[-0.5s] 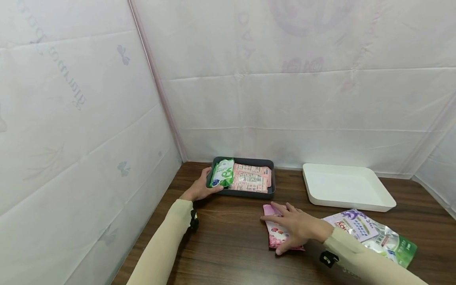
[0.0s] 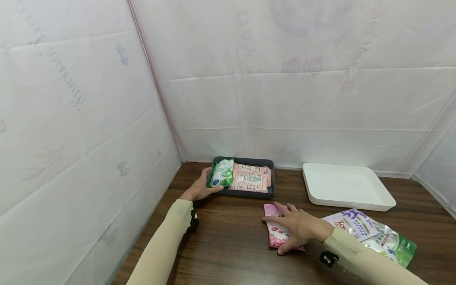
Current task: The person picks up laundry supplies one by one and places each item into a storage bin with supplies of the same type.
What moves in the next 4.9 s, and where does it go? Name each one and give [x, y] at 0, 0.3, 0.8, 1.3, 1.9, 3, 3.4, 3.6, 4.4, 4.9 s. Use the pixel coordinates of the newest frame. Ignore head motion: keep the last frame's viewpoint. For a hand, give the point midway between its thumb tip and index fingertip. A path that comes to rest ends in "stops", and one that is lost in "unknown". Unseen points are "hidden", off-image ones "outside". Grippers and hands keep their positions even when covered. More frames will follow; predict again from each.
right hand: [264, 235] [264, 235] [264, 235] [264, 234] [264, 233] [272, 234] [273, 235] [274, 234] [277, 233] [277, 232]

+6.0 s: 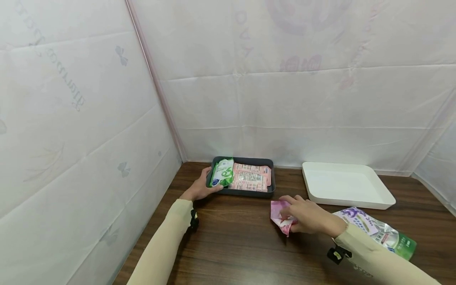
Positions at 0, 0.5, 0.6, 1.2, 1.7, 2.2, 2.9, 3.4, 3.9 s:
pink soap packet: [282, 216] [283, 213] [283, 212] [284, 208] [285, 205] [284, 202] [283, 195] [281, 189] [278, 184]
right hand: [281, 227] [281, 224] [281, 223] [282, 215] [283, 213] [284, 209] [282, 203] [279, 197] [276, 192]

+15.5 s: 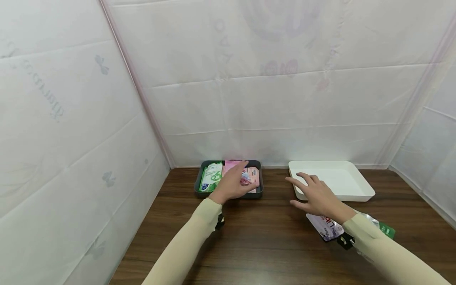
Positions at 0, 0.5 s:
left hand: [247, 174] [267, 178]
right hand: [284, 190] [297, 200]

